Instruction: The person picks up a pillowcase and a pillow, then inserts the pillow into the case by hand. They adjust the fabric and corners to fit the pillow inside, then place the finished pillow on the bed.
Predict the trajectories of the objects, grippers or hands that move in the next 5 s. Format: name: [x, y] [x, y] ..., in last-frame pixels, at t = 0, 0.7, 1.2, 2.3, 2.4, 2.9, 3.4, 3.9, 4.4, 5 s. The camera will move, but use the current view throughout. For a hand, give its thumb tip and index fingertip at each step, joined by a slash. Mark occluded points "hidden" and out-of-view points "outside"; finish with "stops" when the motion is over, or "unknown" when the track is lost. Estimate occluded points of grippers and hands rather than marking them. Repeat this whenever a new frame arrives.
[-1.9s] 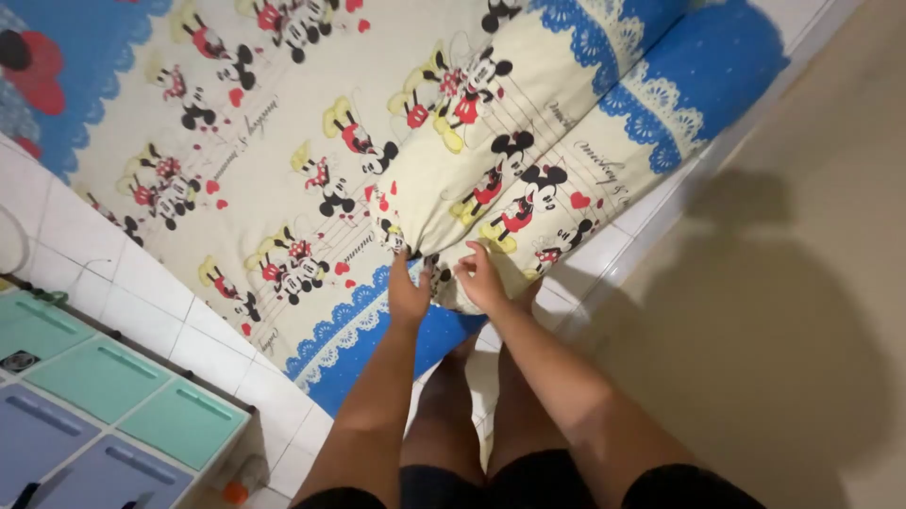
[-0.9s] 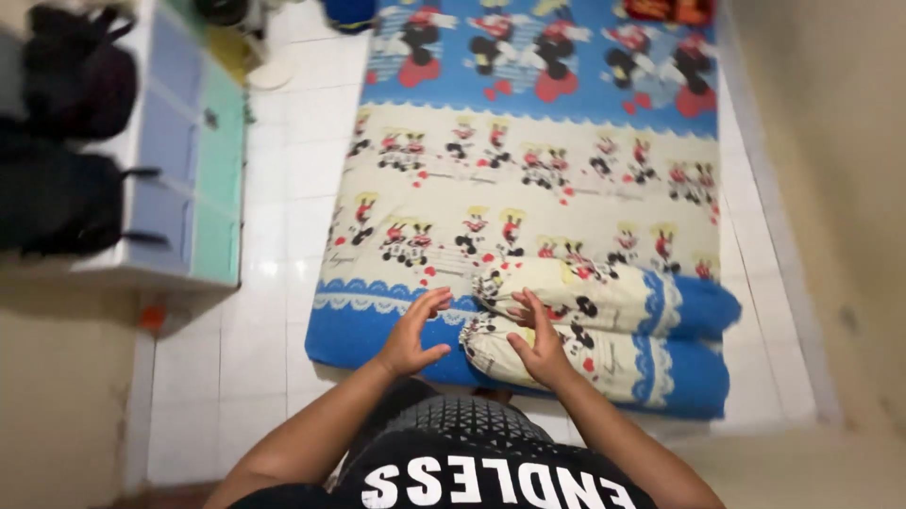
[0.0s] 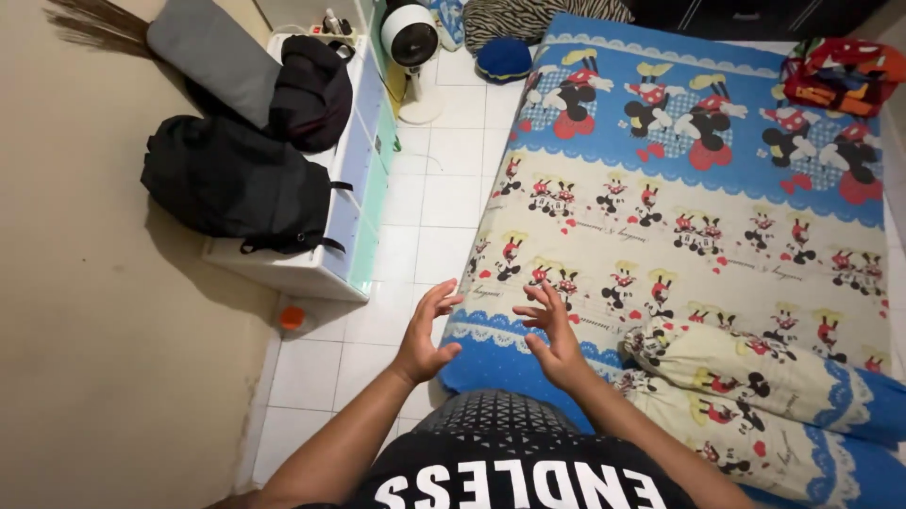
left hand: [464, 351]/[452, 287] [353, 221]/[356, 172] [324, 126]/[337, 88] outside outside outside outside outside [469, 45]/[464, 50] [467, 37]/[467, 41]
right hand: [525, 334]/[546, 281] [411, 217]/[435, 173] [386, 140]/[417, 102] outside outside outside outside outside [469, 54]/[466, 57] [471, 71]/[471, 73]

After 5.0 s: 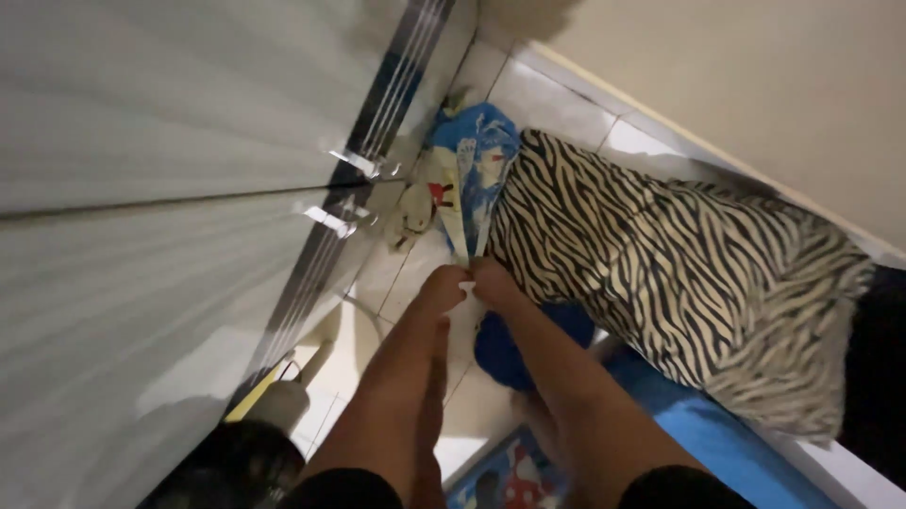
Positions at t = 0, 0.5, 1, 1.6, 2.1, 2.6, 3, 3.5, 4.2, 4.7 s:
blue and cream Mickey Mouse pillowcase: [476, 181] [496, 381] hidden hidden hidden hidden hidden hidden outside hidden
left hand: [468, 287]/[471, 274] outside/[522, 483] unknown
right hand: [467, 282]/[471, 275] [522, 482]/[511, 447] unknown

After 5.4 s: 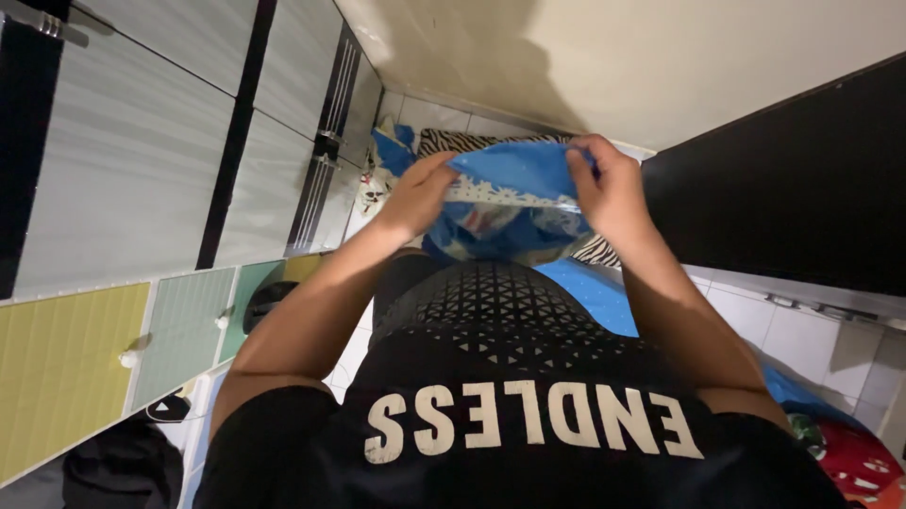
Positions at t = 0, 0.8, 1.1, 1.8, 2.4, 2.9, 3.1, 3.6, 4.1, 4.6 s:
blue and cream Mickey Mouse pillowcase: [507, 201] [499, 198] [455, 194] [419, 168] [455, 171] [449, 166] [445, 161] [421, 139] [445, 151] [443, 143]
left hand: [467, 163]/[476, 151] [485, 185]/[495, 178] [459, 193]/[461, 181] [429, 163]/[441, 157] [438, 154]/[453, 138] [460, 171]/[457, 147] [426, 142]/[435, 120] [444, 110]/[438, 143] [420, 110]/[437, 107] [427, 105]/[437, 73]
right hand: [571, 154]/[564, 148] [540, 185]/[532, 171] [462, 197]/[462, 171] [401, 182]/[417, 116] [477, 153]/[493, 189] [470, 172]/[472, 162] [467, 162]/[473, 172] [428, 145]/[433, 97] [496, 113]/[511, 147] [478, 125]/[470, 107]

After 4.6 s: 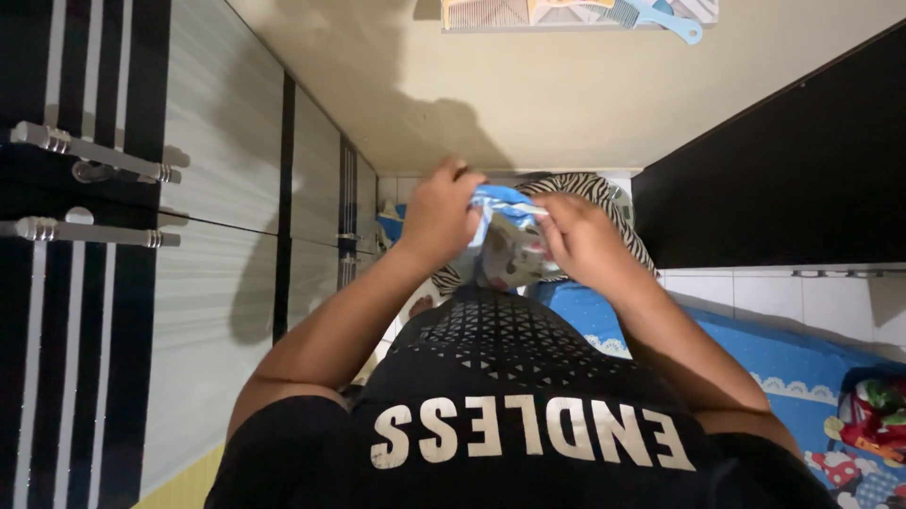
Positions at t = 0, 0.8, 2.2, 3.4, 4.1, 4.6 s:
blue and cream Mickey Mouse pillowcase: [507, 238] [505, 234] [513, 229] [503, 236] [485, 234] [493, 238]
left hand: [479, 206]/[482, 178] [477, 209]/[489, 178] [469, 203]/[487, 177] [513, 226]/[504, 216] [488, 216]/[497, 208] [458, 207]/[479, 188]
right hand: [542, 218]/[529, 203] [538, 227]/[537, 214] [552, 225]/[544, 212] [510, 247]/[526, 161] [502, 246]/[516, 163] [538, 236]/[529, 204]

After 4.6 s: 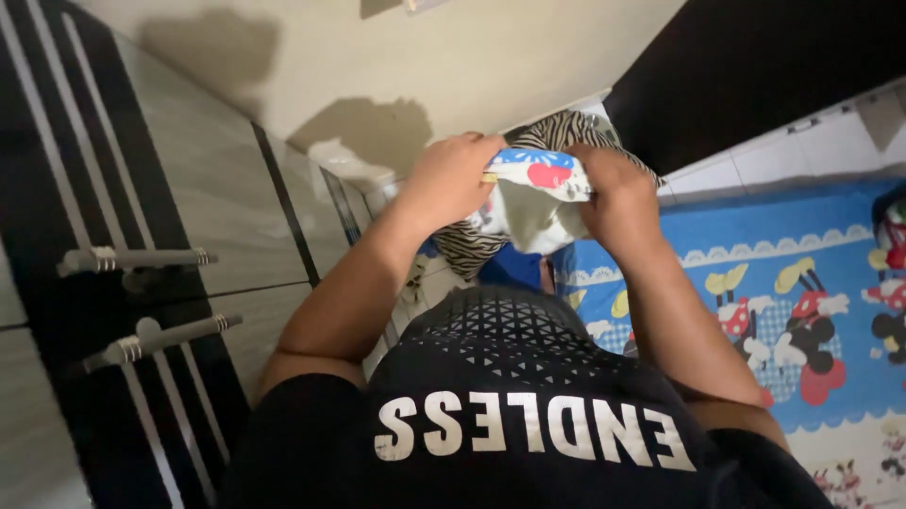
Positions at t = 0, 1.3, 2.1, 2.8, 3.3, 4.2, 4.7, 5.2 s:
blue and cream Mickey Mouse pillowcase: [535, 195] [575, 267] [526, 257] [533, 259] [586, 274] [580, 309] [617, 411] outside
zebra-striped pillow: [474, 243] [474, 243] [486, 222] [514, 227] [617, 260] [617, 301] [648, 320] [672, 379]
left hand: [487, 179]/[500, 153] [563, 279]/[556, 262] [520, 258]/[517, 254] [511, 266]/[506, 252] [562, 232]/[549, 216] [591, 305]/[594, 276] [622, 427]/[636, 391] outside
right hand: [580, 175]/[562, 148] [595, 272]/[585, 253] [545, 215]/[558, 223] [565, 238]/[574, 227] [717, 284]/[737, 265] [630, 369]/[698, 351] [717, 393]/[737, 392] [701, 496]/[797, 495]

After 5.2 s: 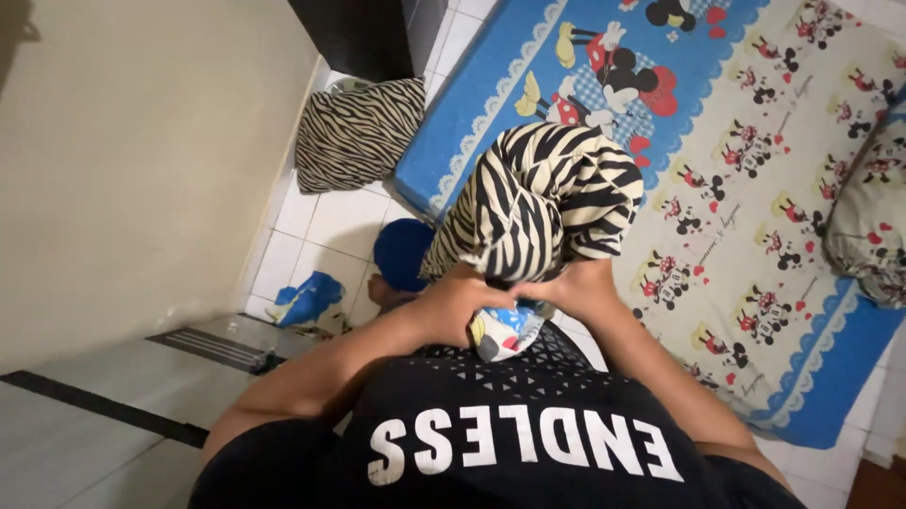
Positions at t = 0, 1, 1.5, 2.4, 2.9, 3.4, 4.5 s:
blue and cream Mickey Mouse pillowcase: [505, 328] [497, 240] [596, 152] [639, 190] [586, 201] [575, 192] [480, 181]
zebra-striped pillow: [541, 205] [727, 236] [632, 271] [767, 230] [715, 225] [712, 217] [576, 240]
left hand: [507, 342]/[518, 317] [501, 201]/[525, 203] [587, 208]/[602, 140] [593, 289]/[650, 316] [623, 272]/[664, 217] [614, 245]/[632, 221] [439, 250]/[456, 217]
right hand: [510, 284]/[556, 215] [682, 293]/[761, 248] [621, 316]/[632, 229] [630, 244]/[651, 229] [609, 244]/[627, 235] [604, 239]/[642, 217] [493, 204]/[520, 216]

